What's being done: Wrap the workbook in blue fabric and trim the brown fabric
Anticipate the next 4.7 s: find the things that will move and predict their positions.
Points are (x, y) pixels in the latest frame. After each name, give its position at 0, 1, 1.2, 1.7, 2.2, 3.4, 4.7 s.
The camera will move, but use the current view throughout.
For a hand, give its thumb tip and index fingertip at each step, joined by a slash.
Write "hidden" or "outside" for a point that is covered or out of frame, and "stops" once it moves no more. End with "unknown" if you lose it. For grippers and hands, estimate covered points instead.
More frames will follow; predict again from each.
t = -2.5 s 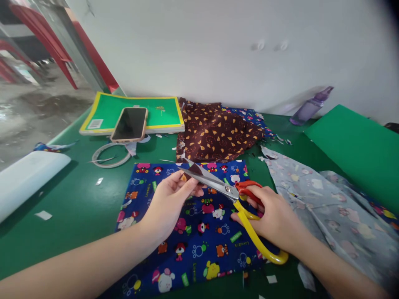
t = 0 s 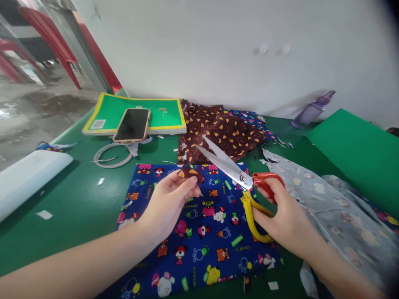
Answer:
scissors with red and yellow handles: (244, 180) (234, 194) (233, 196) stops
right hand: (252, 204)/(254, 188) (241, 221)/(241, 196) (239, 223)/(238, 194) (238, 224)/(234, 195) (240, 227)/(233, 199) (241, 225)/(236, 202) (243, 226)/(237, 201)

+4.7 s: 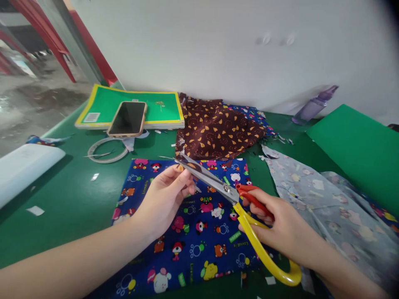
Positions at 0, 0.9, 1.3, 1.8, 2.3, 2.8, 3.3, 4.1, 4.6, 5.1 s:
scissors with red and yellow handles: (232, 195) (233, 193) (232, 193) (232, 193) (232, 191) (233, 191) (232, 191) (232, 190) (265, 165) (256, 170)
right hand: (241, 223)/(236, 197) (240, 218)/(236, 194) (242, 220)/(237, 205) (243, 219)/(236, 198) (243, 216)/(236, 194) (244, 217)/(237, 193) (247, 216)/(237, 195) (246, 211)/(237, 191) (255, 192)/(250, 179) (254, 195)/(254, 177)

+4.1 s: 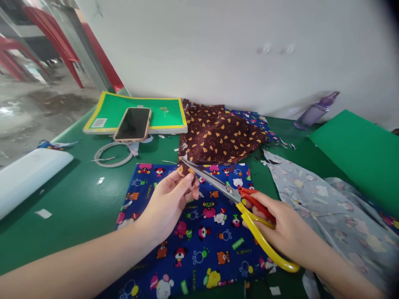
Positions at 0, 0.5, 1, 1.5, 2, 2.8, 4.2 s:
scissors with red and yellow handles: (234, 195) (268, 171) (258, 175) (248, 185) (238, 197) (235, 201) (235, 201)
right hand: (249, 218)/(240, 196) (257, 198)/(253, 185) (257, 201)/(256, 182) (249, 212)/(251, 190) (245, 219)/(243, 193) (244, 226)/(238, 204) (242, 228)/(239, 204)

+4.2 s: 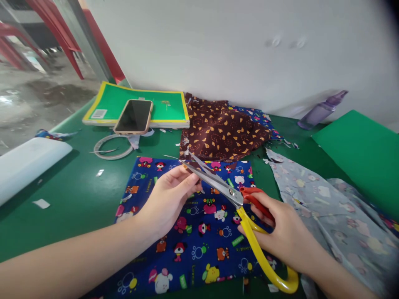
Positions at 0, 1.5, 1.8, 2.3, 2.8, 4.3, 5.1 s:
scissors with red and yellow handles: (236, 198) (234, 199) (234, 198) (234, 198) (236, 197) (237, 196) (247, 180)
left hand: (200, 175)/(199, 174) (206, 179)/(204, 177) (207, 179)/(204, 179) (206, 178)/(204, 179) (204, 177)/(201, 182) (195, 170)/(196, 177) (201, 173)/(200, 179)
right hand: (243, 225)/(240, 201) (239, 227)/(241, 210) (239, 226)/(248, 218) (241, 227)/(241, 211) (244, 226)/(242, 208) (243, 222)/(249, 216) (257, 204)/(254, 185)

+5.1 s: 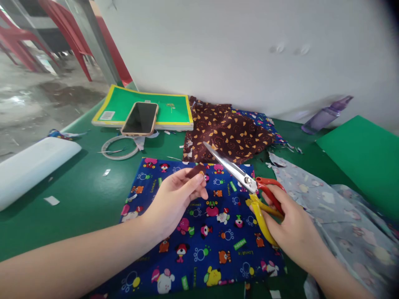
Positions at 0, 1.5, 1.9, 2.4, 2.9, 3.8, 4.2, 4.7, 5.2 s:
scissors with red and yellow handles: (250, 184) (239, 201) stops
small brown patterned fabric scrap: (196, 171) (202, 172) stops
right hand: (260, 208)/(257, 188) (247, 223)/(243, 199) (246, 225)/(244, 201) (246, 232)/(243, 204) (242, 229)/(243, 203) (241, 232)/(242, 204) (239, 235)/(242, 205) (241, 231)/(242, 206) (241, 232)/(241, 209)

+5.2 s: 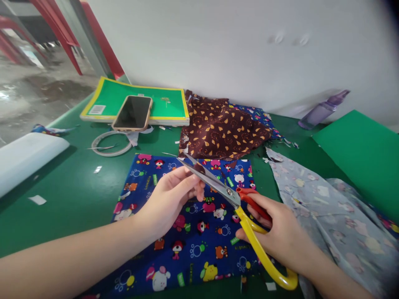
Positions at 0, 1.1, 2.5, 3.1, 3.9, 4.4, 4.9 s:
right hand: (238, 227)/(238, 204) (236, 246)/(237, 195) (236, 250)/(237, 198) (236, 248)/(237, 200) (237, 241)/(237, 200) (235, 242)/(238, 201) (233, 245)/(239, 203)

